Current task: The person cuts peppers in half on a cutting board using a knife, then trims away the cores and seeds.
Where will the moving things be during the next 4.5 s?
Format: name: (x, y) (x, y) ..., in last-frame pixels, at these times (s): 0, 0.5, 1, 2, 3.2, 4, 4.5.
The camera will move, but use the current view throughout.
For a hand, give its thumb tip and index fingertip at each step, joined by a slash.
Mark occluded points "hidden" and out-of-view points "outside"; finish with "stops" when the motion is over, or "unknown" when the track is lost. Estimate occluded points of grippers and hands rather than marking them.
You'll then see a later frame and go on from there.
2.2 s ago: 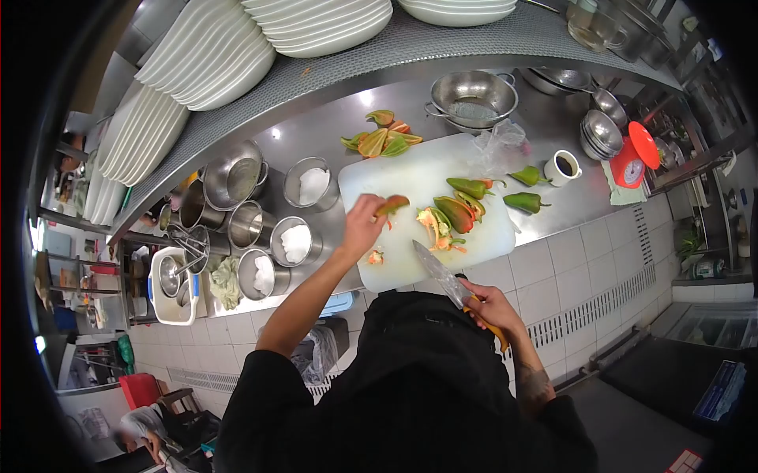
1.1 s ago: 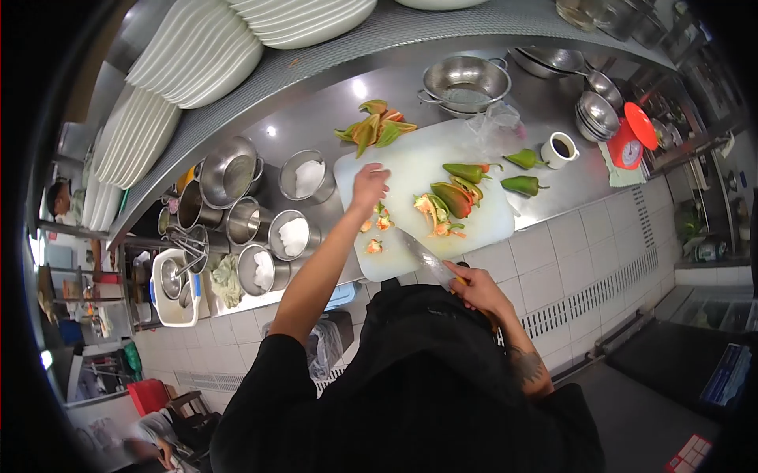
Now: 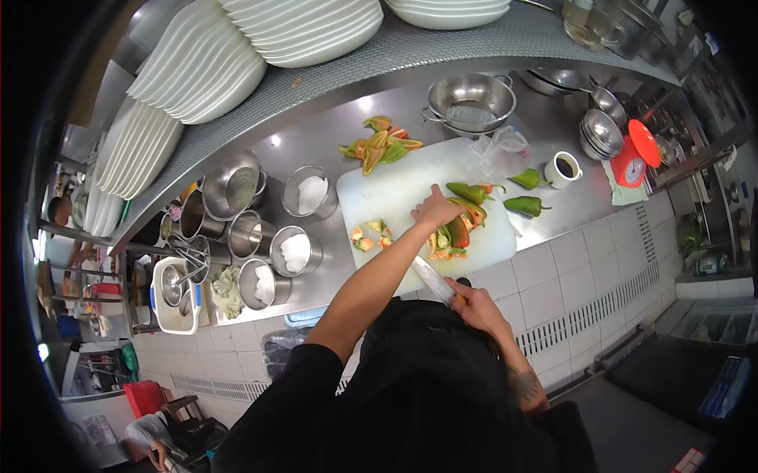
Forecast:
knife with orange handle: (441, 287) (451, 277) (468, 277) (463, 278) (458, 294) (454, 282) (450, 288)
large green and red pepper half: (457, 231) (441, 217) (413, 232) (421, 238) (420, 235) stops
left hand: (463, 212)/(435, 188) (436, 194)/(436, 189) (405, 219)/(410, 205) (417, 227)/(421, 217) (410, 228)/(408, 219) (403, 238)/(401, 236) (405, 237)/(402, 236)
right hand: (453, 301)/(448, 279) (464, 295)/(461, 275) (486, 301)/(482, 279) (480, 300)/(475, 278) (463, 299)/(456, 281) (466, 293)/(460, 276) (460, 298)/(454, 280)

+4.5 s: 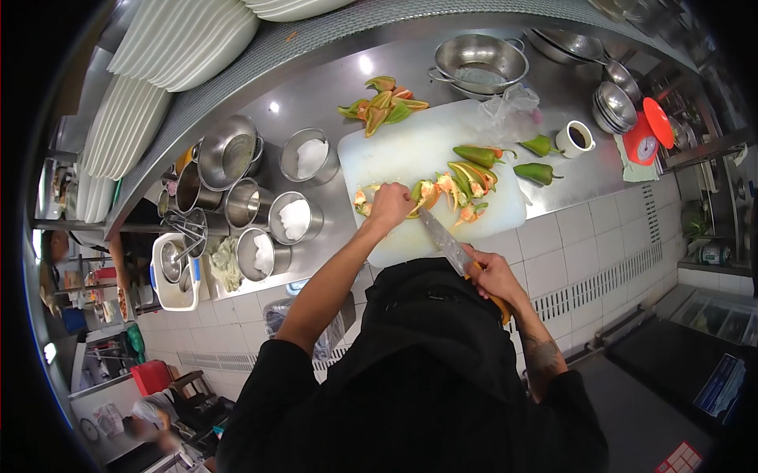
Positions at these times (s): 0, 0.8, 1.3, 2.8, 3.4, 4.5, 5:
knife with orange handle: (457, 255) (457, 256) (462, 254) (507, 262) (464, 256) (464, 236) (456, 236)
large green and red pepper half: (420, 199) (424, 192) (387, 127) stops
small green pepper half: hidden hidden (462, 182) (457, 191) (429, 181) (422, 189) (418, 187)
pale orange strip of pepper pith: hidden hidden hidden hidden (439, 204) (441, 175) (441, 175)
left hand: (410, 201)/(407, 200) (421, 189)/(412, 177) (397, 187)/(380, 172) (438, 192)/(433, 187) (420, 167)/(415, 167) (419, 183)/(420, 175) (413, 182)/(410, 175)
right hand: (468, 266)/(461, 248) (468, 267)/(461, 249) (474, 269)/(468, 247) (515, 282)/(516, 259) (481, 277)/(477, 253) (481, 261)/(476, 236) (470, 258)/(468, 235)

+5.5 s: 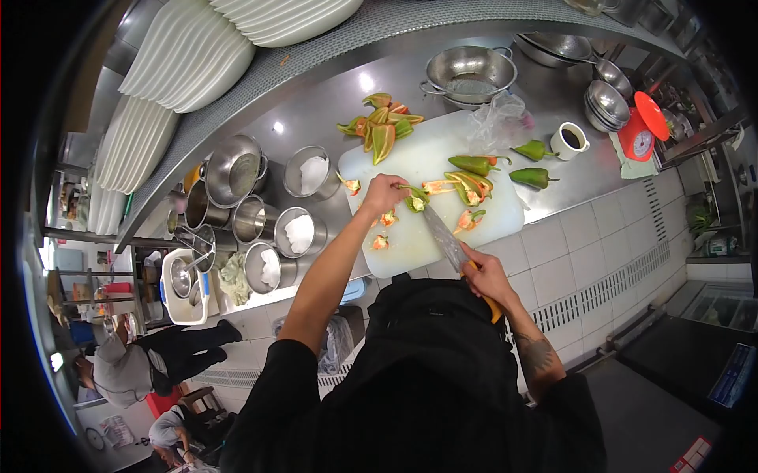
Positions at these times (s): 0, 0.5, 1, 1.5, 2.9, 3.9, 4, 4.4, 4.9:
knife with orange handle: (456, 254) (453, 255) (451, 249) (451, 245) (463, 258) (475, 242) (483, 240) (484, 243) (472, 252)
small green pepper half: (416, 199) (415, 196) (407, 206) (413, 205) (398, 150) stops
red-green pepper half with stem: (464, 189) (464, 189) (464, 189) (464, 189) (464, 189) (470, 186) (460, 182) (444, 179) (416, 224)
left hand: (410, 193)/(407, 188) (408, 190)/(405, 185) (398, 209)/(391, 207) (408, 204)/(413, 196) (429, 166)/(432, 152) (462, 176)/(462, 167) (449, 176)/(449, 167) (437, 183)/(432, 177) (407, 216)/(404, 217)
right hand: (464, 266)/(459, 246) (460, 266)/(456, 247) (459, 259)/(453, 240) (463, 258)/(456, 238) (479, 281)/(475, 258) (488, 259)/(486, 239) (496, 259)/(494, 238) (497, 267)/(497, 245) (493, 275)/(488, 254)

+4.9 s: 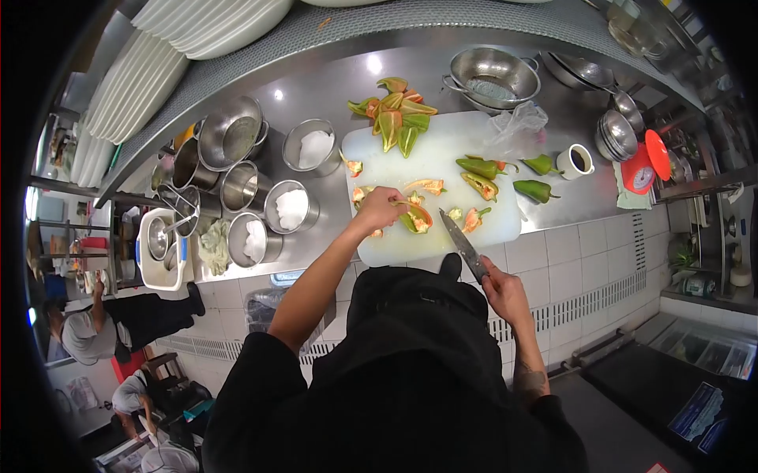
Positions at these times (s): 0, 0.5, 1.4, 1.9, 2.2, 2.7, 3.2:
knife with orange handle: (469, 254) (474, 260) (458, 263) (461, 270) (458, 268) (457, 267) (473, 267)
left hand: (408, 207)/(405, 208) (422, 203)/(418, 198) (413, 202)/(412, 196) (413, 202)/(410, 197) (413, 203)/(410, 198) (411, 204)/(407, 202) (407, 221)/(397, 221)
right hand: (486, 280)/(484, 258) (496, 282)/(489, 259) (472, 278)/(468, 256) (472, 279)/(467, 261) (468, 278)/(461, 261) (468, 279)/(460, 260) (486, 279)/(477, 262)

